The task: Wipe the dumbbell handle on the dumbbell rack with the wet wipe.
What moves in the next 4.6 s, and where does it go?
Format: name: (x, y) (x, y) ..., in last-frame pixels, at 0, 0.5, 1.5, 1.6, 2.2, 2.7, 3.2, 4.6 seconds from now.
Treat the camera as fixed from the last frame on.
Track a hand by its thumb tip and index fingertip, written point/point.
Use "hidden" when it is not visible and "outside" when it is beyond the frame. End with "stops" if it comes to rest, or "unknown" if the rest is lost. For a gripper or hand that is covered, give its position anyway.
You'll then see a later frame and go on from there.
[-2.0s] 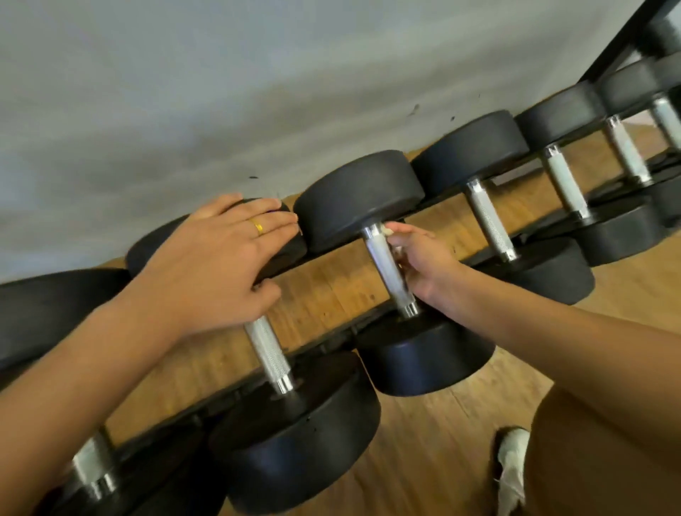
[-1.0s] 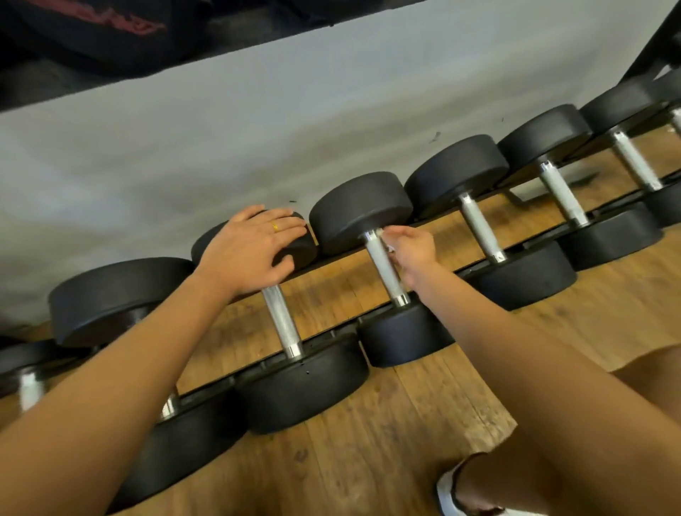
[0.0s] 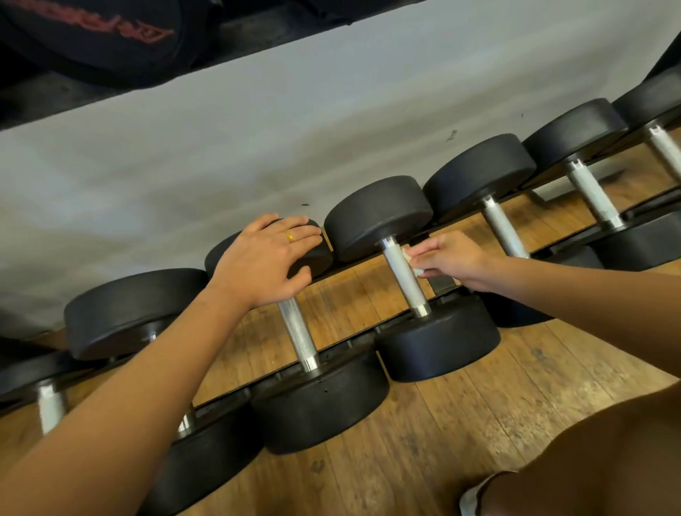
white wet wipe: (413, 264) (413, 263) (433, 297) (434, 299) (418, 278) (434, 300) (400, 246) (431, 303)
right hand: (410, 263)/(405, 253) (409, 261)/(404, 253) (426, 291)/(420, 284) (433, 299)/(426, 293) (411, 270)/(405, 265) (433, 295)/(425, 291) (400, 244)/(398, 237) (427, 301)/(423, 299)

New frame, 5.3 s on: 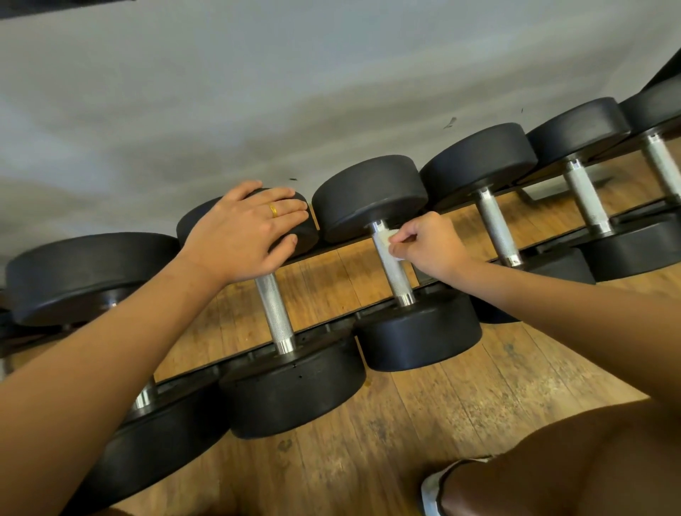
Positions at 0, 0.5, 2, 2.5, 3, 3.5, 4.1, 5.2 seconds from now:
white wet wipe: (388, 240) (397, 253) (371, 239) (372, 255) (377, 268) (378, 283) (354, 242) (360, 236)
right hand: (392, 246)/(389, 241) (395, 255)/(392, 252) (402, 263)/(375, 238) (419, 263)/(378, 254) (413, 273)/(382, 265) (417, 284)/(383, 284) (379, 274)/(359, 245) (386, 262)/(368, 245)

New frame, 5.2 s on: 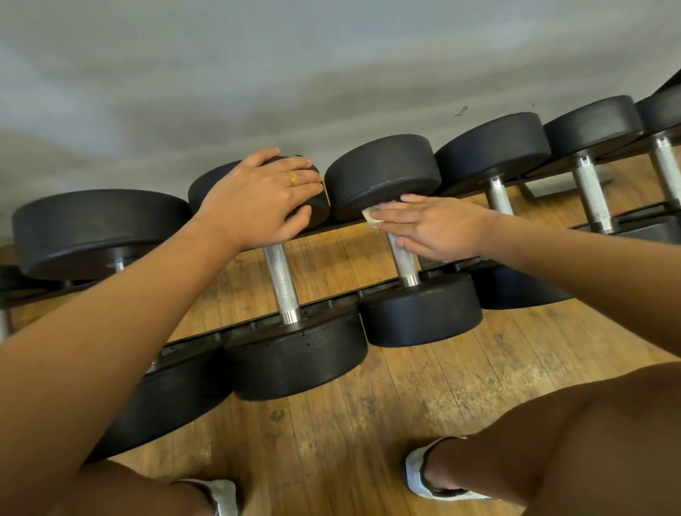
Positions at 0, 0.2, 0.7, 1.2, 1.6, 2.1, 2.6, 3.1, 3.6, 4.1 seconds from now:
white wet wipe: (371, 215) (378, 248) (383, 264) (370, 249) (326, 233) (290, 232) (275, 239) (281, 238) (291, 240) (288, 243)
left hand: (307, 201)/(311, 181) (306, 201)/(311, 181) (306, 202)/(310, 181) (300, 209)/(314, 180) (153, 241)/(151, 196) (155, 243)/(144, 200) (155, 237)/(143, 197) stops
right hand: (396, 242)/(378, 225) (400, 263)/(386, 258) (401, 272)/(385, 268) (383, 256)/(365, 250) (324, 235)/(325, 223) (277, 239)/(288, 234) (263, 243)/(268, 249) (278, 241)/(286, 230) (290, 234)/(290, 230) (288, 236)/(284, 232)

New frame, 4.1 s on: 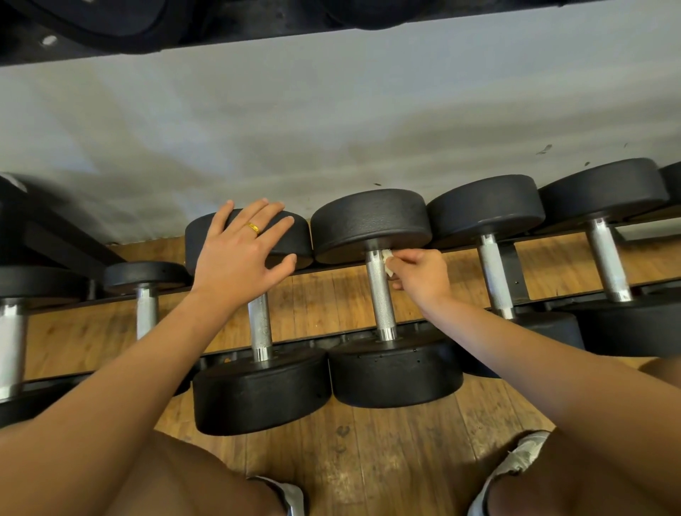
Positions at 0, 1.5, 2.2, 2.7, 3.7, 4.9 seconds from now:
white wet wipe: (388, 265) (386, 267) (395, 287) (401, 316) (387, 285) (400, 330)
right hand: (390, 259)/(385, 255) (388, 264)/(383, 253) (390, 282)/(386, 279) (395, 312)/(393, 310) (384, 279)/(380, 280) (394, 323)/(395, 321)

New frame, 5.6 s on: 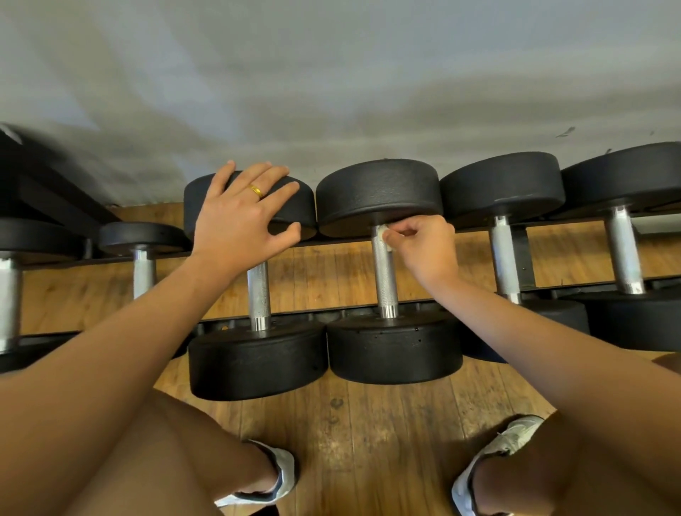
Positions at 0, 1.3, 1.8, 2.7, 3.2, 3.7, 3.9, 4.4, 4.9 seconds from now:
white wet wipe: (384, 236) (397, 297) (385, 234) (383, 260) (402, 311) (372, 237) (369, 237) (370, 237) (375, 293)
right hand: (386, 230)/(385, 226) (390, 288)/(391, 286) (384, 238)/(385, 226) (386, 260)/(387, 253) (398, 308)/(396, 304) (404, 270)/(371, 246) (398, 268)/(366, 247) (417, 267)/(371, 242) (421, 299)/(377, 294)

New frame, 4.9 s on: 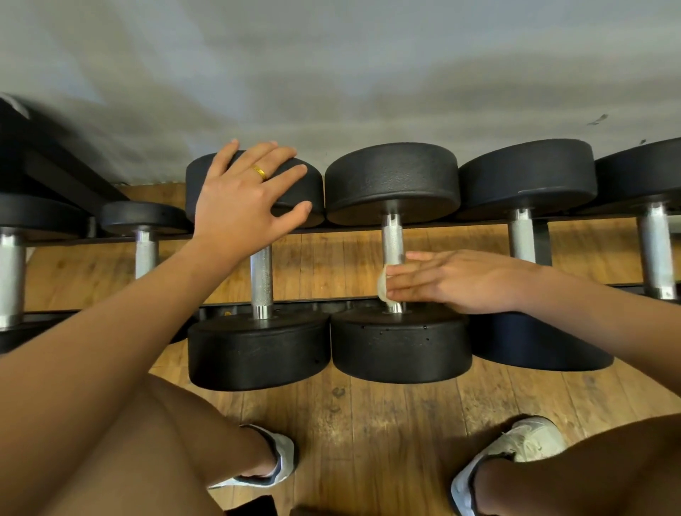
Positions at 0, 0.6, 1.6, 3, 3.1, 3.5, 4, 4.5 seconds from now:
white wet wipe: (384, 286) (383, 292) (374, 284) (384, 297) (383, 291) (316, 249) (306, 241) (287, 237)
left hand: (302, 193)/(293, 163) (302, 194)/(293, 163) (302, 193)/(294, 163) (294, 205)/(297, 168) (280, 210)/(293, 170) (194, 237)/(192, 183) (225, 326)/(233, 288) (249, 354)/(258, 307)
right hand: (432, 295)/(385, 287) (412, 300)/(383, 294) (388, 292)/(372, 291) (405, 300)/(384, 298) (399, 295)/(384, 294) (318, 249)/(300, 233) (307, 240)/(300, 227) (288, 232)/(286, 224)

